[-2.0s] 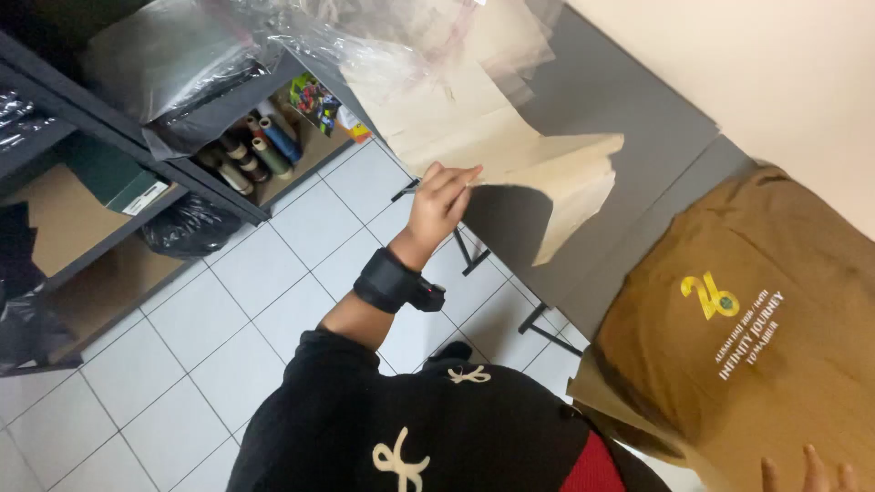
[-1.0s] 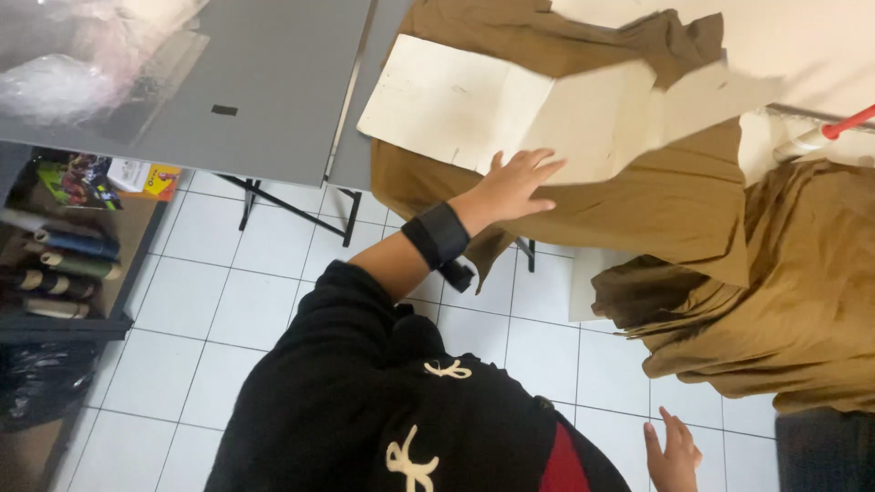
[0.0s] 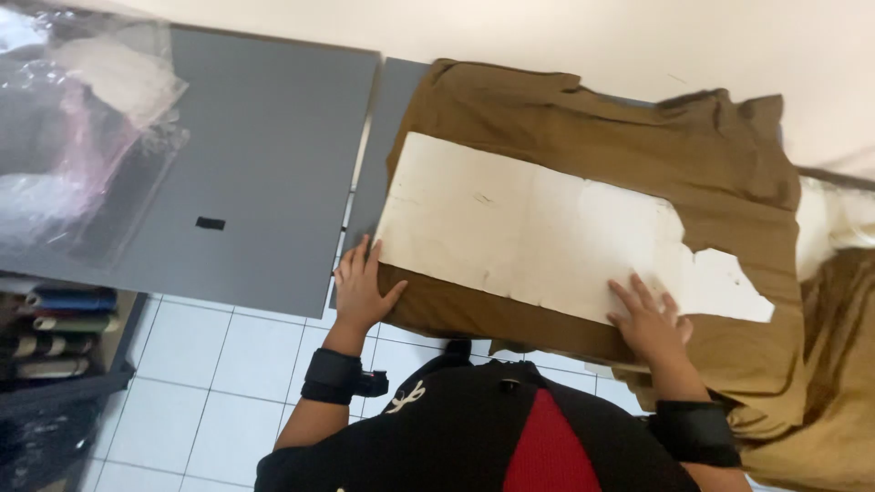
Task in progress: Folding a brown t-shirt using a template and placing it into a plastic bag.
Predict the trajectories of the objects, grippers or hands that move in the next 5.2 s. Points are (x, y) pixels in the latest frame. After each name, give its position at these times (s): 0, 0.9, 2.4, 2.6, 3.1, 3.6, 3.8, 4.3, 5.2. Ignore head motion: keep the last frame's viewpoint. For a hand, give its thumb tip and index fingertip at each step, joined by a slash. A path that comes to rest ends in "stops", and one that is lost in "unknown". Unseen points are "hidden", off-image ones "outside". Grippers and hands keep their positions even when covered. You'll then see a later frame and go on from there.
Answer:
white cardboard folding template: (561, 235) (568, 241) (561, 259) (561, 259) (561, 259) (561, 259) (561, 259) (561, 259) (564, 251)
brown long-sleeved t-shirt: (595, 225) (594, 222) (586, 200) (589, 202) (591, 190) (583, 206) (578, 202) (568, 166) (593, 217)
left hand: (404, 282)/(374, 240) (397, 289)/(382, 244) (393, 293)/(384, 243) (393, 295)/(384, 246) (396, 293)/(387, 244) (399, 293)/(389, 244) (398, 295)/(391, 246) (393, 287)/(385, 241) (384, 287)/(375, 244)
right hand: (611, 318)/(615, 285) (638, 320)/(712, 302) (609, 124)/(604, 132) (602, 150)/(598, 151) (589, 142)/(576, 137) (584, 136)/(573, 144) (618, 121)/(609, 115) outside (653, 316)/(685, 284)

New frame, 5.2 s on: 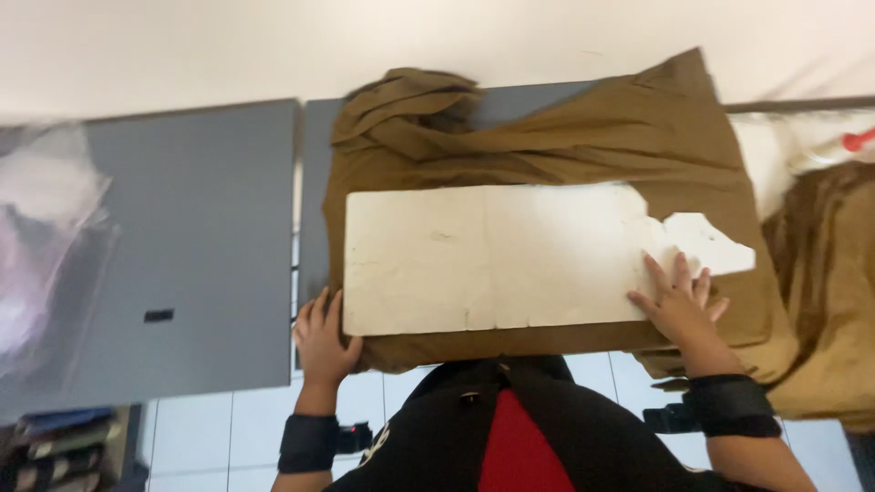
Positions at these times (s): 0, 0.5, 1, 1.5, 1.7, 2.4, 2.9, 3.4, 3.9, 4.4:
white cardboard folding template: (526, 257) (568, 270) (568, 270) (568, 270) (568, 270) (544, 273) (543, 257) (542, 237) (540, 240) (545, 266)
brown long-sleeved t-shirt: (547, 219) (547, 219) (554, 234) (549, 225) (542, 227) (550, 228) (550, 228) (550, 228) (550, 228) (555, 253)
left hand: (358, 333)/(339, 292) (349, 334)/(330, 290) (347, 355)/(337, 306) (341, 358)/(330, 307) (337, 358)/(329, 307) (363, 343)/(342, 298) (359, 343)/(333, 298) (358, 346)/(330, 302) (318, 260)/(323, 245) (348, 239)/(350, 190)
right hand: (627, 294)/(650, 256) (669, 276)/(672, 248) (671, 157)/(654, 131) (580, 155)/(565, 142) (499, 199)/(479, 176) (527, 311)/(523, 261) (543, 292)/(539, 245) (541, 275)/(525, 222) (544, 284)/(521, 226) (558, 303)/(521, 247)

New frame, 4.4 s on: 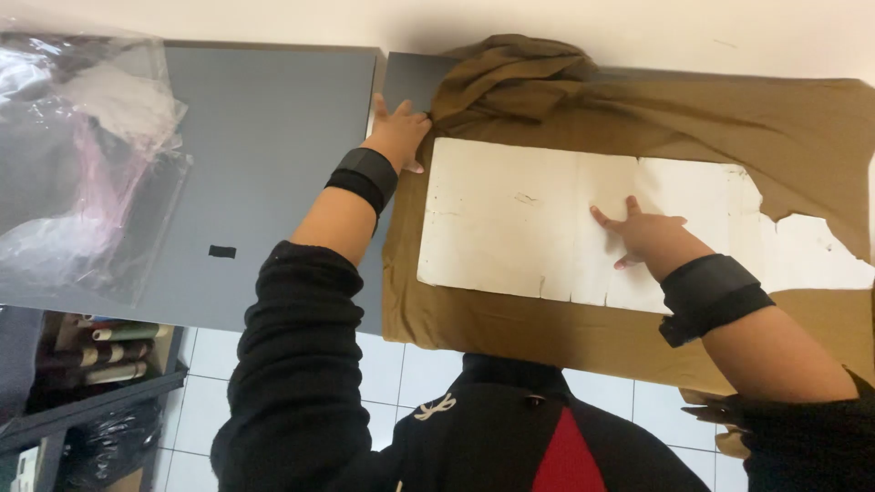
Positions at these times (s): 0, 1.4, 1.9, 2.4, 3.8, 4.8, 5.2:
white cardboard folding template: (615, 230) (610, 212) (606, 214) (614, 216) (610, 221) (624, 212) (625, 213)
left hand: (417, 173)/(426, 124) (444, 286)/(445, 268) (442, 279)/(435, 268) (444, 270)/(436, 254) (426, 268)/(422, 243) (428, 268)/(437, 246) (431, 274)/(435, 249)
right hand: (622, 270)/(592, 208) (698, 312)/(704, 280) (700, 303)/(696, 281) (702, 304)/(698, 281) (714, 301)/(726, 271) (716, 290)/(730, 261) (723, 288)/(736, 270)

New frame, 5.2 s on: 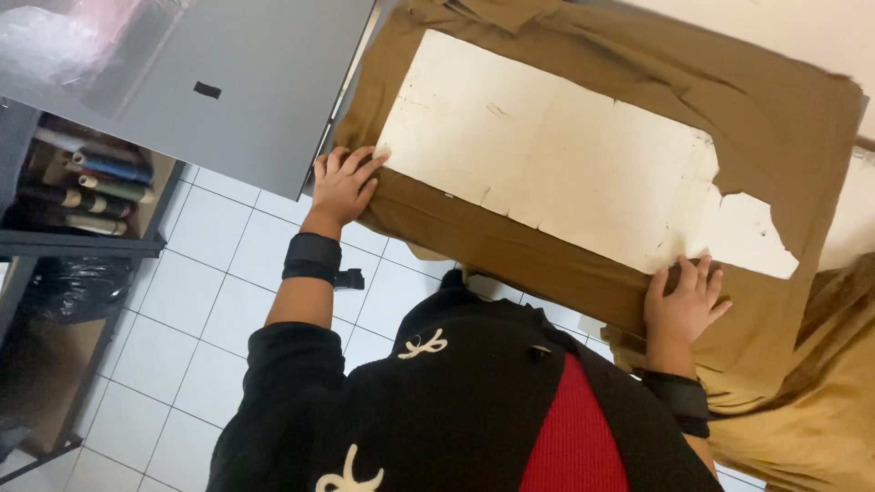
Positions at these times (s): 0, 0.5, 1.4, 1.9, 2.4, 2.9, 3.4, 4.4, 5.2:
brown long-sleeved t-shirt: (602, 164) (602, 164) (594, 191) (592, 193) (592, 169) (592, 169) (592, 169) (561, 224) (551, 220)
left hand: (374, 182)/(384, 157) (373, 137)/(358, 108) (417, 33)/(438, 19) (414, 13)/(426, 13) (393, 152)/(402, 115) (407, 190)/(407, 158) (376, 200)/(359, 175) (382, 294)/(376, 280) (374, 361)/(382, 344)
right hand: (660, 271)/(680, 258) (656, 271)/(676, 253) (635, 300)/(656, 278) (630, 292)/(650, 267) (630, 266)/(654, 244) (646, 262)/(671, 240) (689, 284)/(729, 265) (675, 392)/(683, 386) (687, 384)/(700, 383)

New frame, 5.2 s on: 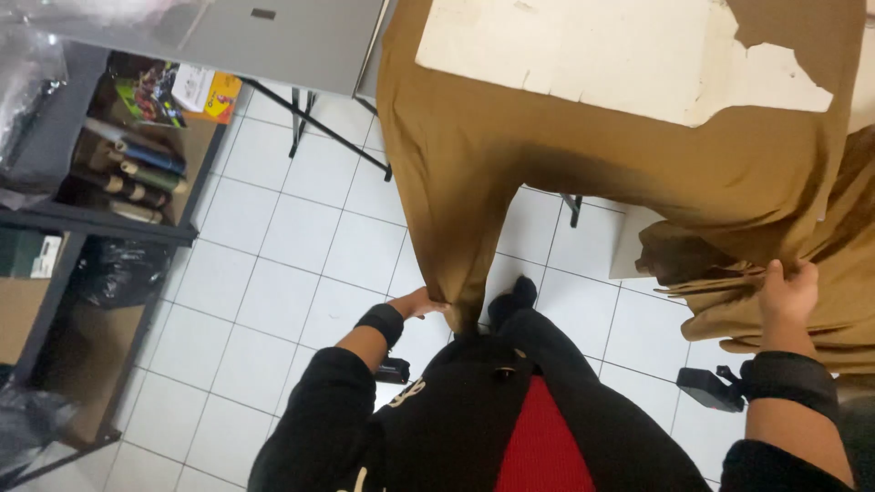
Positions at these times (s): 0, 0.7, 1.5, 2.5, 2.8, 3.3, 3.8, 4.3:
brown long-sleeved t-shirt: (602, 137) (633, 142) (672, 48) (682, 64) (682, 64) (654, 83) (650, 77) (673, 74)
left hand: (447, 306)/(449, 293) (363, 96)/(374, 82) (517, 4)/outside (528, 81)/(517, 39) (533, 87)/(508, 30) (535, 87)/(517, 29) stops
right hand: (775, 264)/(788, 260) outside outside (827, 48)/(842, 29) (684, 12)/outside (650, 1)/outside (642, 30)/outside (708, 15)/outside

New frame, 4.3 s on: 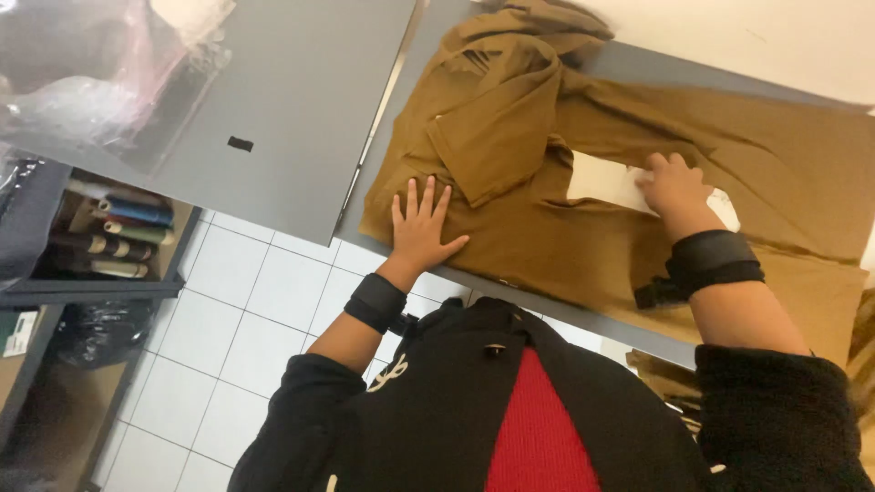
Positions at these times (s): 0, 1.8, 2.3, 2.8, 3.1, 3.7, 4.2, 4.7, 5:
brown long-sleeved t-shirt: (608, 225) hidden (589, 212) (616, 209) (631, 212) (604, 211) (626, 202) stops
left hand: (466, 238)/(448, 185) (449, 241)/(442, 192) (442, 242)/(436, 195) (412, 200)/(427, 173) (423, 181)/(434, 165) (425, 218)/(421, 216) (434, 222)/(424, 182) (393, 181)/(388, 146) (434, 93)/(429, 92)

